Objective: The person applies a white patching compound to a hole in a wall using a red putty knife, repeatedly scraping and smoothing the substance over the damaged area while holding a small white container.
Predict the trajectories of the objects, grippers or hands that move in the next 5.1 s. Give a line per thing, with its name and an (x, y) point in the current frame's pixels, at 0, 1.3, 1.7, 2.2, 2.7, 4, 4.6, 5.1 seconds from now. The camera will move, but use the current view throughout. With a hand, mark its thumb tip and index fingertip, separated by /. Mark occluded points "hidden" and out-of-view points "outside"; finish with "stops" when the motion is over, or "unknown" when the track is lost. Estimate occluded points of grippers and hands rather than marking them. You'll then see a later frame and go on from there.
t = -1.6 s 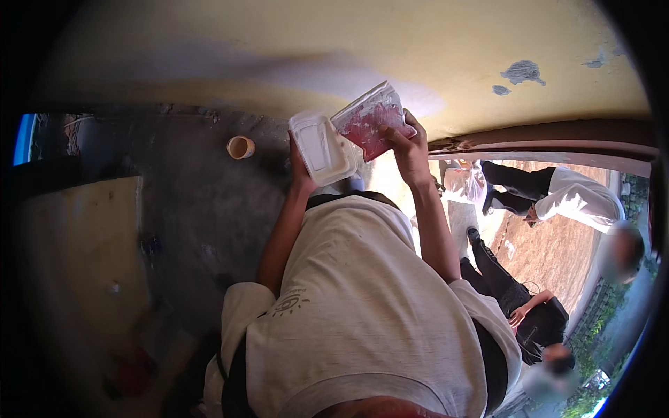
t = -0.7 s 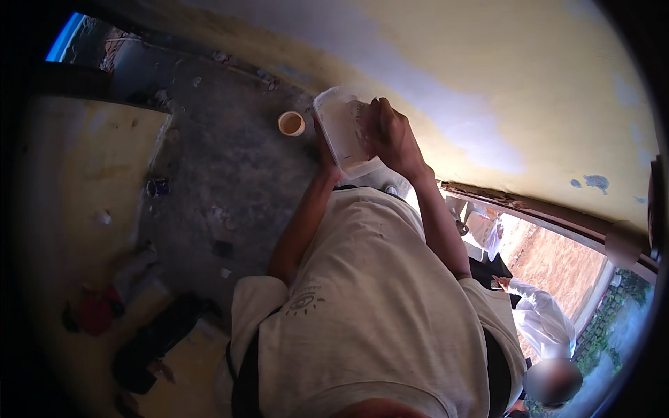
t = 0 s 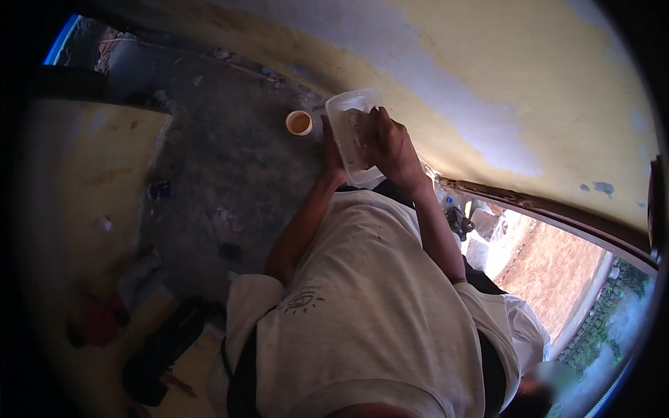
white plastic container: (352, 136) (344, 129) (347, 136) (350, 138) (349, 135) (395, 139) (391, 138) (388, 135)
red putty knife: (362, 136) (346, 131) (348, 133) (358, 135) (381, 125) (409, 137) (408, 130) (399, 130)
left hand: (328, 117)/(361, 112) (318, 114)/(349, 109) (315, 112)/(354, 110) (319, 112)/(357, 111) (324, 112)/(357, 109) (369, 118)/(398, 114) (364, 115)/(393, 112) (363, 111)/(393, 109)
right hand: (367, 137)/(373, 124) (352, 125)/(355, 112) (351, 127)/(348, 117) (366, 122)/(360, 122) (396, 123)/(393, 118) (416, 135)/(421, 126) (418, 130)/(422, 118) (408, 131)/(411, 118)

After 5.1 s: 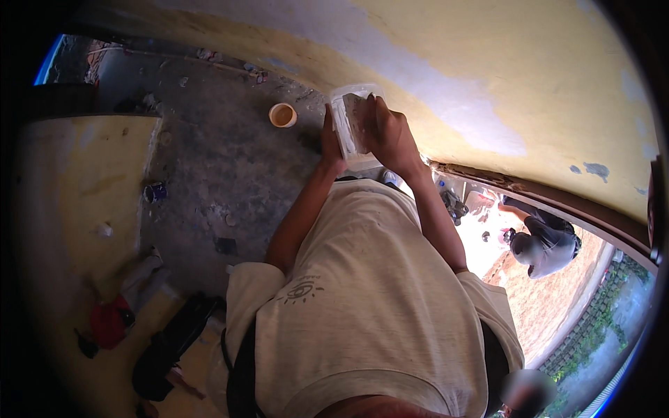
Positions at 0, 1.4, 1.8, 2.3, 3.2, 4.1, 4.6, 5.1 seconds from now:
white plastic container: (354, 127) (368, 137) (396, 151) (395, 153) (416, 167) (439, 181) (441, 180) (445, 179)
red putty knife: (359, 122) (404, 124) (433, 136) (435, 145) (466, 151) (504, 160) (479, 160) (471, 172)
left hand: (325, 106)/(359, 100) (343, 120)/(373, 111) (372, 133)/(396, 122) (372, 133)/(397, 124) (392, 158)/(413, 143) (416, 175)/(437, 159) (419, 172)/(437, 158) (424, 171)/(442, 156)
right hand: (368, 122)/(371, 108) (421, 125)/(416, 118) (447, 139)/(439, 128) (446, 152)/(439, 139) (477, 163)/(470, 156) (508, 172)/(502, 165) (481, 166)/(474, 158) (479, 177)/(473, 174)

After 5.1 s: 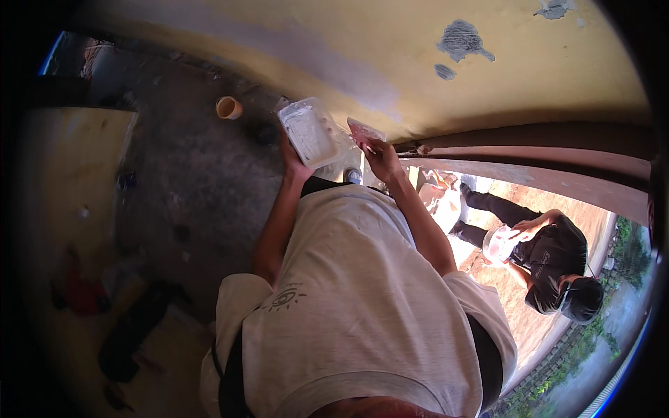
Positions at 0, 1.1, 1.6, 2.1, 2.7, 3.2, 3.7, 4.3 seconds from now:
white plastic container: (311, 133) (307, 138) (314, 136) (308, 142) (302, 143) (302, 146) (306, 145) (287, 146)
red putty knife: (365, 133) (376, 110) (365, 123) (373, 99) (370, 113) (366, 114) (372, 88) (318, 124)
left hand: (279, 124)/(307, 111) (275, 138)/(296, 119) (282, 135)/(304, 118) (278, 137)/(300, 120) (276, 141)/(296, 123) (277, 142)/(298, 126) (278, 139)/(301, 123) (258, 143)/(278, 123)
right hand: (376, 137)/(369, 134) (380, 119)/(372, 111) (366, 137)/(361, 132) (383, 101)/(376, 96) (370, 122)/(367, 117) (379, 125)/(376, 120) (383, 103)/(375, 97) (333, 125)/(333, 123)

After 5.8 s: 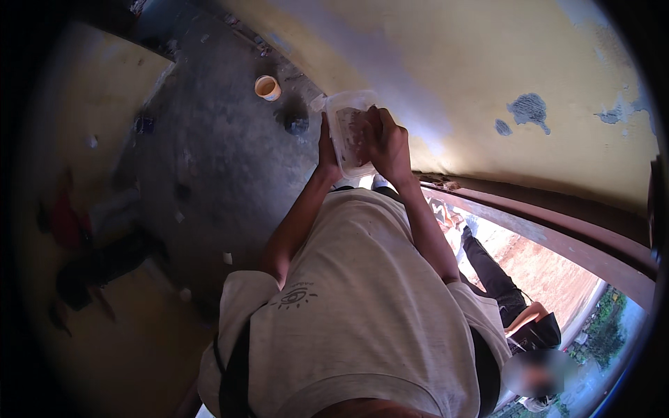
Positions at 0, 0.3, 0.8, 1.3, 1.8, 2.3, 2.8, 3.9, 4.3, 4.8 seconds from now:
white plastic container: (351, 134) (352, 134) (349, 131) (346, 138) (344, 138) (336, 146) (343, 152) (351, 147) stops
red putty knife: (356, 136) (354, 135) (352, 133) (362, 140) (385, 136) (403, 145) (431, 147) (447, 143) (411, 155) (436, 142)
left hand: (320, 116)/(358, 113) (322, 114)/(362, 111) (322, 111)/(363, 108) (322, 118)/(357, 116) (320, 123)/(347, 116) (311, 133)/(339, 127) (317, 139)/(343, 135) (325, 132)/(353, 129) stops
right hand: (366, 124)/(372, 119) (365, 125)/(373, 121) (362, 121)/(367, 119) (374, 127)/(370, 132) (400, 140)/(397, 130) (410, 154)/(405, 146) (435, 153)/(432, 145) (454, 152)/(452, 145) (409, 160)/(405, 155) (440, 150)/(440, 144)

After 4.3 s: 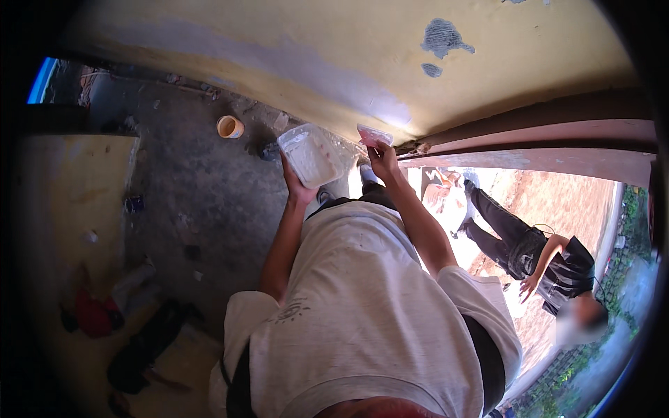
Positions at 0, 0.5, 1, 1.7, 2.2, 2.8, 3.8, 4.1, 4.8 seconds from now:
white plastic container: (311, 156) (307, 154) (306, 161) (320, 152) (310, 161) (308, 162) (317, 149) (330, 131) (332, 139)
red putty knife: (374, 137) (388, 115) (380, 125) (410, 113) (397, 115) (377, 135) (390, 131) (404, 113) (407, 129)
left hand: (283, 152)/(305, 138) (282, 150)/(304, 137) (279, 155)/(303, 142) (290, 145)/(316, 132) (285, 154)/(307, 142) (280, 157)/(305, 143) (294, 142)/(314, 132) (303, 123)/(328, 114) (306, 129)/(329, 122)
right hand: (375, 143)/(369, 140) (395, 121)/(393, 115) (389, 138)/(385, 132) (414, 133)/(410, 126) (404, 116)/(400, 114) (381, 137)/(377, 135) (390, 136)/(386, 133) (408, 119)/(407, 116) (405, 130)/(403, 125)

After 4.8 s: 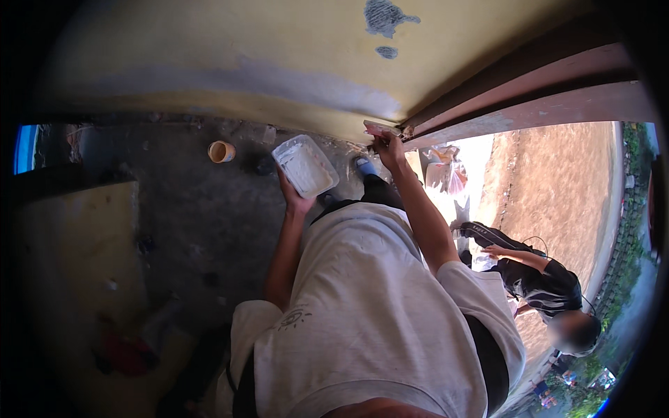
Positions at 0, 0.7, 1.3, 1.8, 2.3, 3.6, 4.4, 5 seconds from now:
white plastic container: (305, 166) (309, 159) (304, 162) (306, 165) (305, 158) (306, 168) (303, 150) (300, 154)
red putty knife: (380, 131) (374, 129) (371, 125) (387, 122) (358, 130) (390, 97) (309, 142) (306, 141)
left hand: (278, 164)/(299, 149) (286, 156)/(304, 142) (279, 162)/(297, 145) (282, 164)/(300, 149) (283, 158)/(300, 142) (280, 165)/(300, 149) (277, 146)/(302, 126) (267, 149)/(299, 125)
right hand: (378, 133)/(376, 128) (379, 128)/(376, 126) (381, 135)/(374, 130) (391, 131)/(385, 126) (370, 135)/(366, 130) (400, 104)/(394, 98) (314, 144)/(314, 123) (314, 132)/(319, 123)

